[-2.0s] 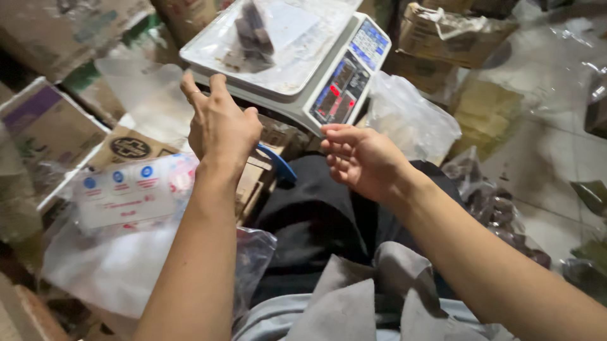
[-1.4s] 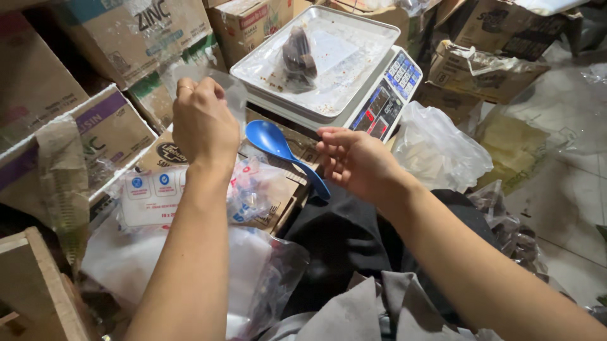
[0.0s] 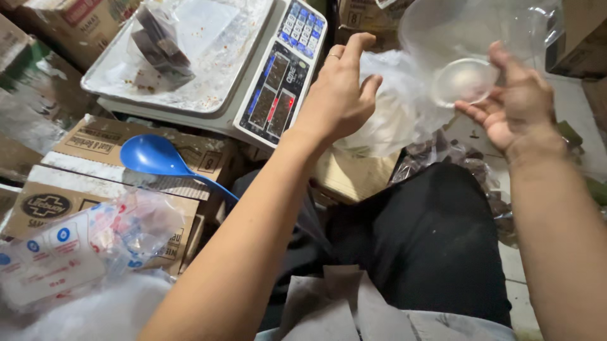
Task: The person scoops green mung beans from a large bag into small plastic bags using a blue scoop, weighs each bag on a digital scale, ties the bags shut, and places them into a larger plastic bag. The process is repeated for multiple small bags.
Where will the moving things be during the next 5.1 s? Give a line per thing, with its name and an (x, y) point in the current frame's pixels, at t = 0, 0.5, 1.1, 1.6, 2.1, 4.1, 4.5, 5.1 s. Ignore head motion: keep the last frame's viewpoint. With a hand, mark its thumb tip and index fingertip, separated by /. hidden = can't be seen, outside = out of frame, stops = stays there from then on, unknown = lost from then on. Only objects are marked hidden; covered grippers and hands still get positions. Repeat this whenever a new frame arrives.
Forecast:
translucent plastic scoop cup: (469, 52) (486, 52) (401, 153) (405, 100) (356, 141) hidden (376, 94) (392, 123)
large translucent white plastic bag: (391, 106) (391, 106) (348, 150) (354, 146) (347, 155) (446, 151) (389, 182) (368, 189)
left hand: (377, 78)/(371, 34) (373, 68)/(352, 49) (360, 110)/(350, 99) (337, 143)/(333, 102) (316, 149)/(319, 138) (324, 135)/(341, 138) (345, 148)/(355, 126) (327, 139)/(345, 124)
right hand: (496, 48)/(492, 58) (503, 49)/(554, 48) (407, 146)/(424, 112) (432, 99)/(415, 133) (383, 135)/(378, 152) unknown

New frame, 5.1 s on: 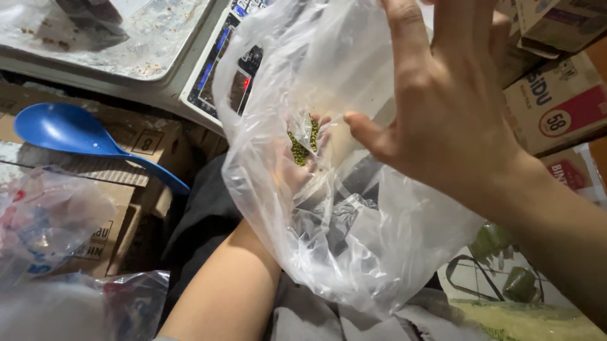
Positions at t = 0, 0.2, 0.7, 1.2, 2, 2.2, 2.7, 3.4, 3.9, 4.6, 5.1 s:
translucent plastic scoop cup: (365, 99) (352, 102) (355, 117) hidden hidden hidden hidden hidden hidden hidden hidden
large translucent white plastic bag: (341, 166) (331, 163) (356, 152) (353, 169) (350, 176) (352, 174) (361, 169) (362, 168) (360, 170) (359, 167) (342, 155)
left hand: (283, 127)/(302, 113) (296, 134)/(305, 118) (281, 120)/(300, 118) (293, 116)/(296, 124) (317, 111)/(317, 103) (320, 113)/(315, 109) (353, 110)/(342, 87) (310, 88)/(325, 75) (329, 138)/(328, 134) (343, 139)/(328, 129) (298, 114)/(305, 97)
right hand: (355, 114)/outside (345, 132)/(370, 3) (348, 116)/(391, 61) (341, 153)/(361, 135) (337, 154)/(329, 154) (341, 152)/(331, 151) (344, 147)/(335, 146) (345, 145)/(336, 143) (347, 146)/(338, 145) (345, 152)/(336, 149) (343, 149)/(335, 146)

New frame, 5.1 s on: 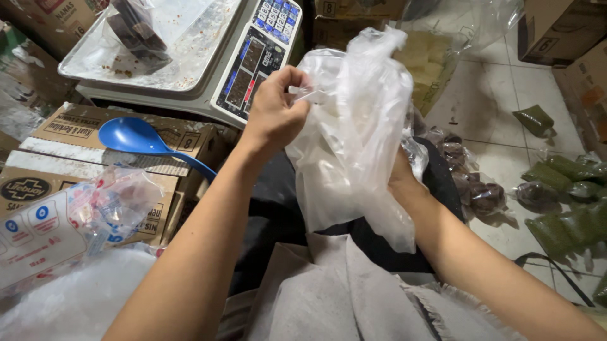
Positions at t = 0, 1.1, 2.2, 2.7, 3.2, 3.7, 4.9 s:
translucent plastic scoop cup: hidden hidden hidden (365, 104) (402, 105) (408, 66) hidden
large translucent white plastic bag: (353, 137) (369, 136) (361, 126) (311, 118) hidden hidden hidden
left hand: (301, 101)/(307, 84) (301, 83)/(314, 59) (301, 68)/(313, 75) (213, 104)/(246, 83) unknown
right hand: (356, 132)/(353, 131) (355, 139)/(353, 136) (357, 133)/(355, 132) (393, 104)/(381, 113) (452, 101)/(410, 104) (425, 79)/(434, 81) (367, 36)/(372, 34)

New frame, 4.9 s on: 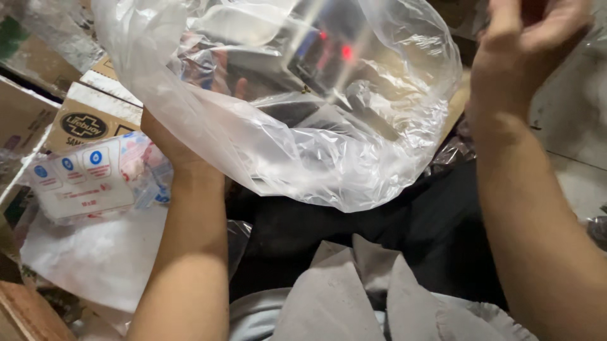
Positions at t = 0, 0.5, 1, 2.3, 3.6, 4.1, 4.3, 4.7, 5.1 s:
large translucent white plastic bag: hidden (287, 104) (290, 111) hidden (280, 136) (283, 133) (283, 139) (287, 143) (288, 135)
right hand: (487, 10)/(494, 9) (301, 101)/(309, 90) (305, 118)/(301, 112) (516, 26)/(512, 20) (364, 128)/(347, 114) (352, 132)/(347, 125) (361, 125)/(358, 119) (369, 126)/(366, 120) (389, 112)/(379, 108)

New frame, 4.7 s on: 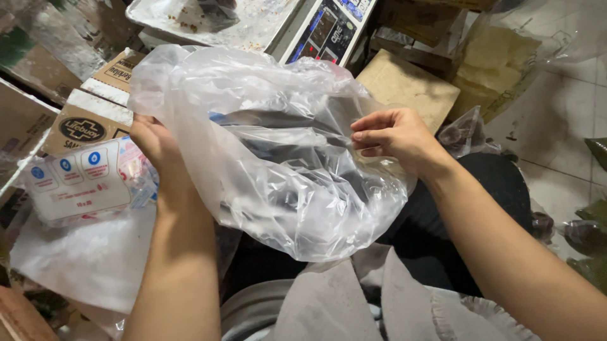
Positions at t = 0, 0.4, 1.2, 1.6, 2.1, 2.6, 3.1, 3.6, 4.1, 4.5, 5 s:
large translucent white plastic bag: (277, 152) (278, 144) (272, 148) (263, 153) (251, 160) (237, 169) (261, 173) (261, 155) (155, 78) outside outside
right hand: (358, 135)/(354, 129) (377, 121)/(368, 118) (370, 134)/(362, 129) (417, 110)/(413, 104) (369, 166)/(354, 93) (292, 262)/(292, 94) (256, 277)/(298, 92) (243, 240)/(221, 151) (124, 233)/(143, 156) outside outside

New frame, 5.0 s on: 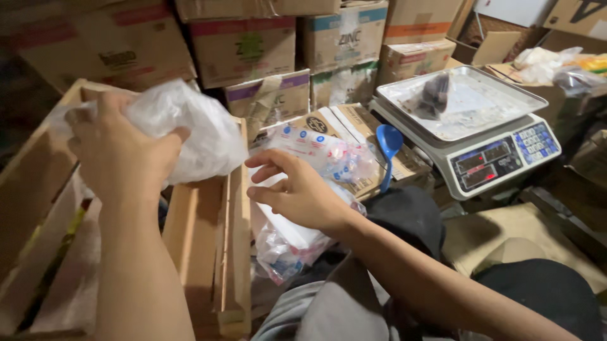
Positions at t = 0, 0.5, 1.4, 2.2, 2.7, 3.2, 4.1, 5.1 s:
large translucent white plastic bag: (175, 133) (161, 196) (159, 230) (159, 230) (159, 230) (159, 230) (159, 230) hidden
small clear plastic bag: hidden hidden hidden hidden (381, 161) (460, 142) (463, 145) (546, 218)
left hand: (188, 138)/(125, 108) (192, 186)/(144, 152) (309, 153)/(287, 130) (364, 167)/(365, 156) (369, 172)/(365, 160) (442, 138)/(436, 140) (442, 123)/(424, 121) (536, 189)/(526, 189)
right hand: (253, 196)/(248, 164) (252, 210)/(249, 184) (377, 186)/(377, 177) (371, 176)/(379, 167) (394, 164)/(394, 166) (492, 118)/(490, 125) (550, 151)/(559, 143) (580, 228)/(553, 208)

